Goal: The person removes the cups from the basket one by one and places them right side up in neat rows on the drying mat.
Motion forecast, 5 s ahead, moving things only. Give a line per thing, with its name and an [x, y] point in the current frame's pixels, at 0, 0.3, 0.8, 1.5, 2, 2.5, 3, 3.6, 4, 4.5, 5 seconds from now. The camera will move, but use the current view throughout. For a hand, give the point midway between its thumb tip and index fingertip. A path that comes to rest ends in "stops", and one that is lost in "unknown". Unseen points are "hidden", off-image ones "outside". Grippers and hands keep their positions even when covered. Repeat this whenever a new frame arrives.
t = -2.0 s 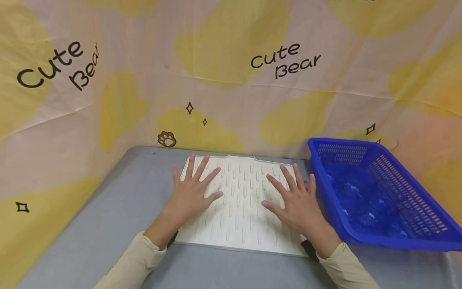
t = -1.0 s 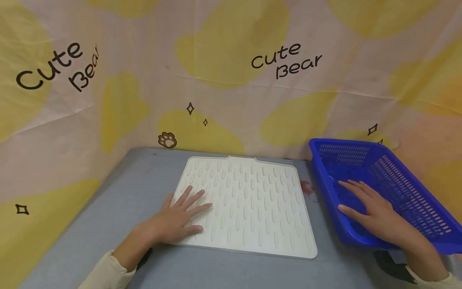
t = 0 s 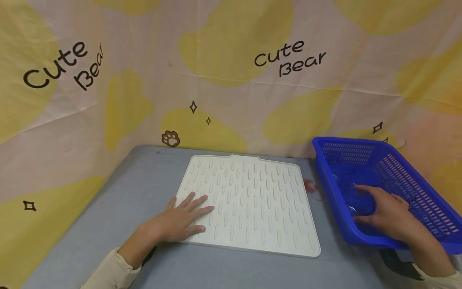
clear blue cup: [360, 202] [365, 200] [368, 196] [369, 194] [364, 187] [315, 179] [277, 178] [256, 176] [241, 178] [227, 177] [219, 176]
right hand: [352, 202] [355, 199] [356, 194] [362, 188] [359, 180] [310, 176] [271, 176] [250, 173] [236, 172] [223, 172] [214, 171]

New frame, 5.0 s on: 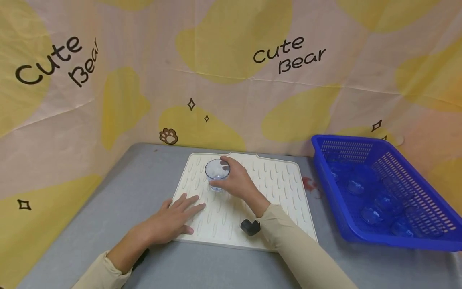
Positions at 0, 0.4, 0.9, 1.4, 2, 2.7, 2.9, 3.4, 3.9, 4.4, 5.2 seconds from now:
right hand: [212, 170] [212, 170] [212, 169] [229, 166] [273, 177] [328, 185] [346, 184] [374, 186] [374, 194] [371, 195] [361, 207]

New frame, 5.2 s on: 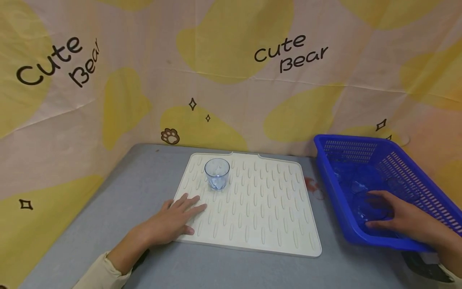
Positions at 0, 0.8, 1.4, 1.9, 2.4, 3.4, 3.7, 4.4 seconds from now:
clear blue cup: [375, 210] [374, 203] [374, 197] [374, 195] [356, 191] [290, 179] [276, 177] [251, 175]
right hand: [365, 208] [365, 195] [367, 191] [369, 187] [353, 185] [283, 177] [270, 174] [247, 172]

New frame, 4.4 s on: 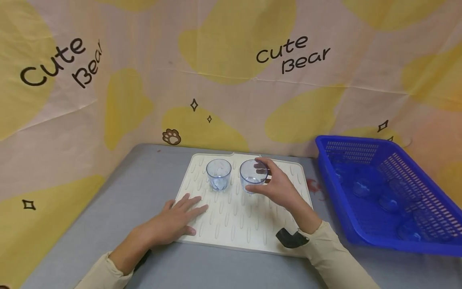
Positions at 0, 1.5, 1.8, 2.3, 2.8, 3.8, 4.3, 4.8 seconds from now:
right hand: [248, 173] [243, 175] [244, 174] [253, 170] [270, 177] [338, 184] [388, 190] [416, 206]

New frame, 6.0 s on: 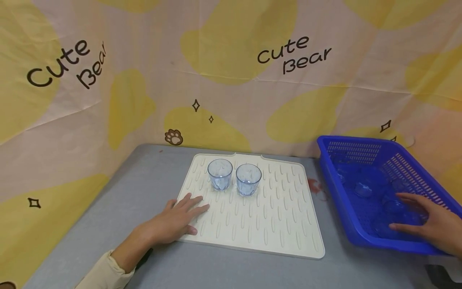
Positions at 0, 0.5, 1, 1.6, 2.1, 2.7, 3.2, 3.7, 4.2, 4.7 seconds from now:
clear blue cup: [401, 218] [396, 219] [392, 213] [389, 208] [388, 206] [386, 205] [378, 200] [346, 190] [315, 179] [297, 172]
right hand: [392, 209] [392, 215] [388, 201] [379, 198] [381, 193] [379, 191] [371, 190] [341, 184] [313, 173] [293, 166]

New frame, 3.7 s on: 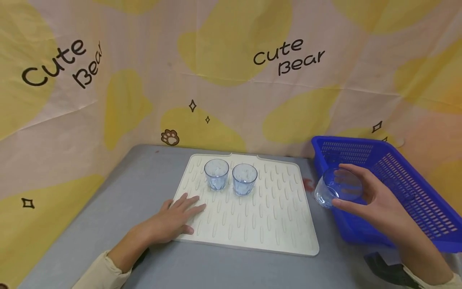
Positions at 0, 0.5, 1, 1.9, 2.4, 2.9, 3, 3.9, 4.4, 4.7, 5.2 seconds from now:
clear blue cup: [338, 188] [309, 178] [292, 171] [276, 180] [273, 181] stops
right hand: [335, 183] [307, 172] [288, 165] [272, 174] [269, 175] [269, 174] [268, 174] [272, 169] [288, 155] [310, 141] [332, 150]

